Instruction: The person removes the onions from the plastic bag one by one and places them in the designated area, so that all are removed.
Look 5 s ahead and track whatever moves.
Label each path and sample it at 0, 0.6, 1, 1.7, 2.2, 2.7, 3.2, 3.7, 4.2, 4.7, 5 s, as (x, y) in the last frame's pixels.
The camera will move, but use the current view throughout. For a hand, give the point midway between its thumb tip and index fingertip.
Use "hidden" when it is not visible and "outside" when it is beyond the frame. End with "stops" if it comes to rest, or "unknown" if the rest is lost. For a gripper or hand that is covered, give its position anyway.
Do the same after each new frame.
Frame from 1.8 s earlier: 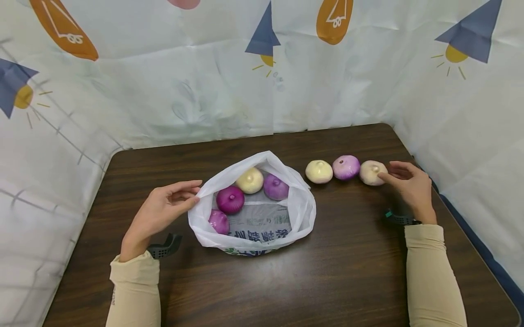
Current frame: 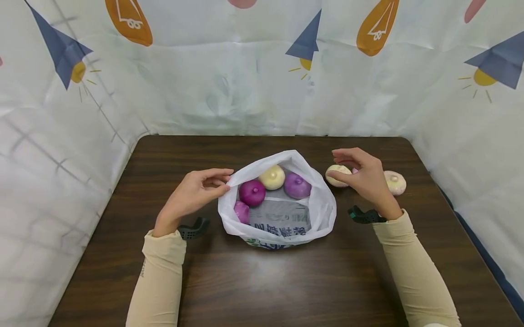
violet onion: (297, 185) (297, 185) (297, 185) (296, 184) (296, 185) (295, 185) (296, 182) (302, 183) (312, 182) (324, 183) (333, 185)
right hand: (325, 164) (293, 180) (287, 183) (288, 182) (288, 183) (287, 185) (288, 183) (294, 183) (305, 183) (317, 183) (326, 186)

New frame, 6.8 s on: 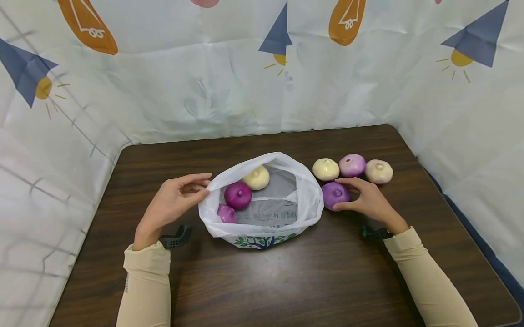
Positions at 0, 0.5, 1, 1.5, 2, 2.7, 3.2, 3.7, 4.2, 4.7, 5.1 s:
right hand: (328, 196) (334, 194) (335, 188) (318, 184) (287, 180) (251, 180) (245, 180) (243, 177) (243, 178) (246, 182) (250, 185)

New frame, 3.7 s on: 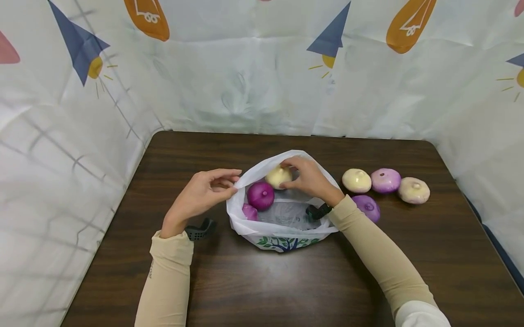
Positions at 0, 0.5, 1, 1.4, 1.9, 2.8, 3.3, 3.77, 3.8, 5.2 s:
cream white onion: (279, 177) (279, 177) (283, 182) (287, 185) (293, 188) (314, 185) (339, 179) (360, 185) (362, 185) (398, 210)
right hand: (272, 178) (271, 179) (275, 184) (279, 187) (287, 190) (310, 187) (335, 181) (356, 186) (358, 187) (394, 210)

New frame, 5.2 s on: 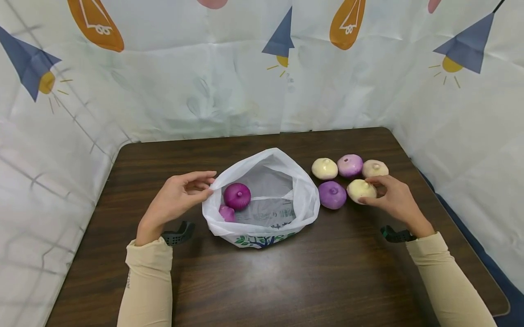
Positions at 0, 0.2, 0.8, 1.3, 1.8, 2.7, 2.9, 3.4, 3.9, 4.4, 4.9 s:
right hand: (358, 192) (357, 193) (357, 190) (352, 180) (325, 176) (263, 179) (251, 182) (238, 192) (232, 195) (228, 199) (235, 199)

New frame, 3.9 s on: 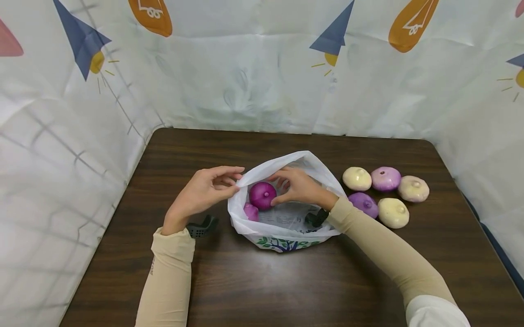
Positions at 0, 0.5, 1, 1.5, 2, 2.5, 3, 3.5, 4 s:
dark magenta onion: (263, 195) (262, 196) (271, 198) (287, 196) (304, 192) (333, 187) (372, 183) (402, 185) (425, 193)
right hand: (260, 194) (255, 197) (263, 199) (280, 197) (297, 192) (327, 187) (367, 183) (397, 183) (422, 193)

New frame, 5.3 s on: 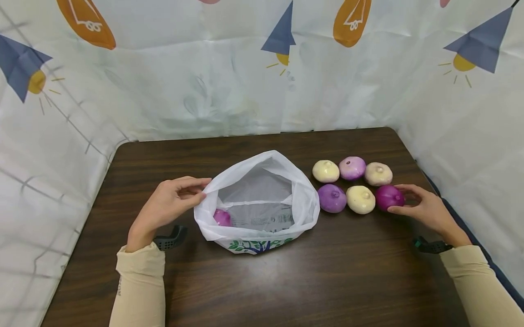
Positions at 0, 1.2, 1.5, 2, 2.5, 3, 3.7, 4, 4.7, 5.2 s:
right hand: (389, 199) (377, 181) (349, 175) (305, 175) (265, 185) (237, 199) (219, 220) (217, 220) (212, 224) (212, 224)

